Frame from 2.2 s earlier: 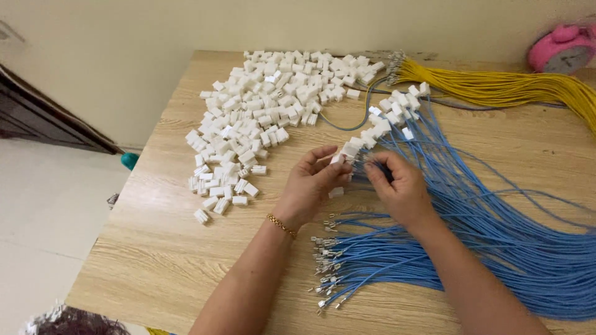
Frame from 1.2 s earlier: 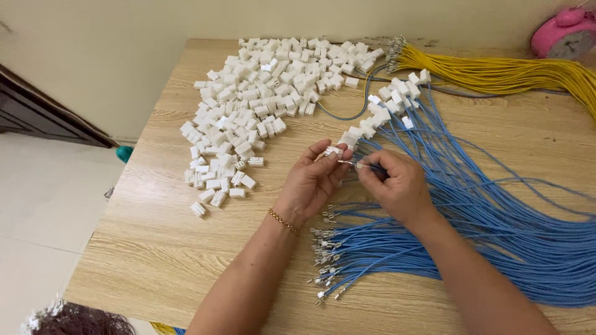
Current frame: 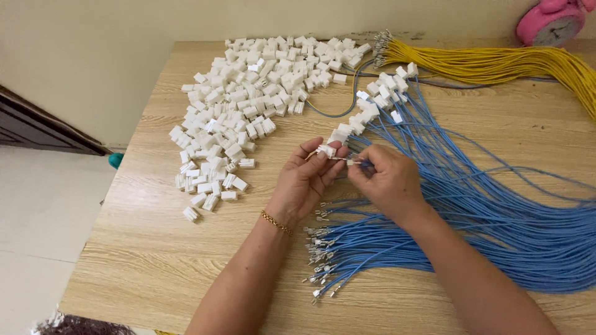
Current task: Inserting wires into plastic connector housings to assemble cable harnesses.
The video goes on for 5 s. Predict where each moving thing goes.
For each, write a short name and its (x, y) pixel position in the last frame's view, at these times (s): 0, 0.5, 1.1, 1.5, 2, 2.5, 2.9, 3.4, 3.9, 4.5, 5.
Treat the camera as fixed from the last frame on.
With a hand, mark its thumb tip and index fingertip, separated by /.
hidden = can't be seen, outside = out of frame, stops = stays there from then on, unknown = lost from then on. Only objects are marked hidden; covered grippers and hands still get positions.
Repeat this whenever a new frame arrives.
white plastic connector housing: (326, 151) (328, 151) (329, 152) (331, 152) (331, 153) (331, 154) (334, 158) (344, 159) (336, 165) hidden hidden
white plastic connector housing: (239, 184) (239, 184) (239, 184) (239, 184) (239, 184) (239, 184) (239, 184) (239, 184) (278, 167) (326, 146) (328, 146)
blue wire with metal terminal: (365, 164) (368, 162) (369, 162) (369, 163) (375, 157) (373, 160) (365, 167) (368, 165) hidden hidden hidden
blue wire with metal terminal: hidden hidden hidden hidden hidden hidden hidden hidden (370, 142) (367, 156) (370, 153)
left hand: (321, 153)/(322, 140) (324, 153)/(322, 143) (326, 154)/(321, 146) (327, 154)/(325, 145) (331, 159)/(327, 134) (327, 159)/(334, 145) (332, 161)/(340, 150) (341, 161)/(348, 150) (242, 190)/(243, 182) (323, 146)/(329, 132) (317, 143)/(320, 135)
right hand: (350, 166)/(361, 162) (352, 164)/(366, 163) (352, 163)/(364, 161) (352, 165)/(364, 160) (361, 155)/(364, 157) (356, 163)/(364, 163) (349, 170)/(358, 164) (354, 168)/(360, 165) (369, 142)/(370, 140) (354, 159)/(355, 158) (356, 155)/(359, 152)

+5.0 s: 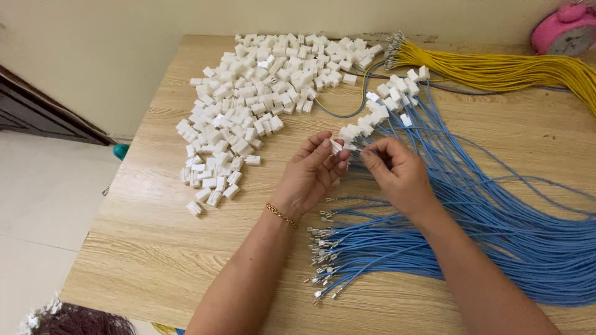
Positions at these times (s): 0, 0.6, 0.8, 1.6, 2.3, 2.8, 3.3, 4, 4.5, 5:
white plastic connector housing: (335, 146) (342, 146) (344, 148) (346, 152) (338, 170) (338, 170) (338, 170) hidden hidden hidden
white plastic connector housing: (252, 159) (252, 159) (252, 159) (252, 159) hidden hidden hidden (338, 148) (348, 155) (351, 157)
blue wire with metal terminal: hidden hidden hidden hidden (372, 154) (370, 161) (371, 163) (376, 164) (375, 167) (372, 167)
left hand: (325, 143)/(328, 135) (331, 145)/(337, 132) (335, 150)/(339, 135) (340, 154)/(344, 142) (299, 154)/(297, 136) (260, 167)/(258, 162) (295, 162)/(293, 155) (326, 144)/(336, 138) (337, 152)/(344, 145) (343, 155)/(349, 148)

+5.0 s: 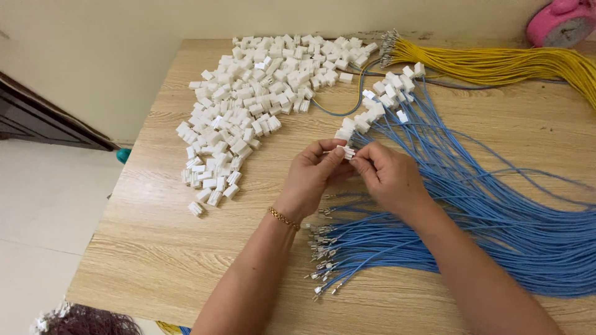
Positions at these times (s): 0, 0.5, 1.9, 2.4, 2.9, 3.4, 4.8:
white plastic connector housing: (346, 153) (331, 163) hidden hidden hidden hidden hidden
white plastic connector housing: hidden hidden (336, 151) (333, 152) (334, 151) (339, 153) (333, 169)
blue wire with metal terminal: hidden (344, 193) (371, 161) (374, 159) (374, 159) (372, 161) hidden
left hand: (339, 151)/(344, 144) (236, 180)/(228, 170) (330, 150)/(339, 141) (324, 152)/(333, 137) (324, 150)/(334, 138) (324, 150)/(332, 149) (258, 177)/(241, 162)
right hand: (354, 161)/(361, 158) (339, 214)/(340, 194) (358, 163)/(360, 162) (361, 161)/(360, 159) (359, 163)/(362, 161) (357, 167)/(365, 163) (383, 150)/(377, 145)

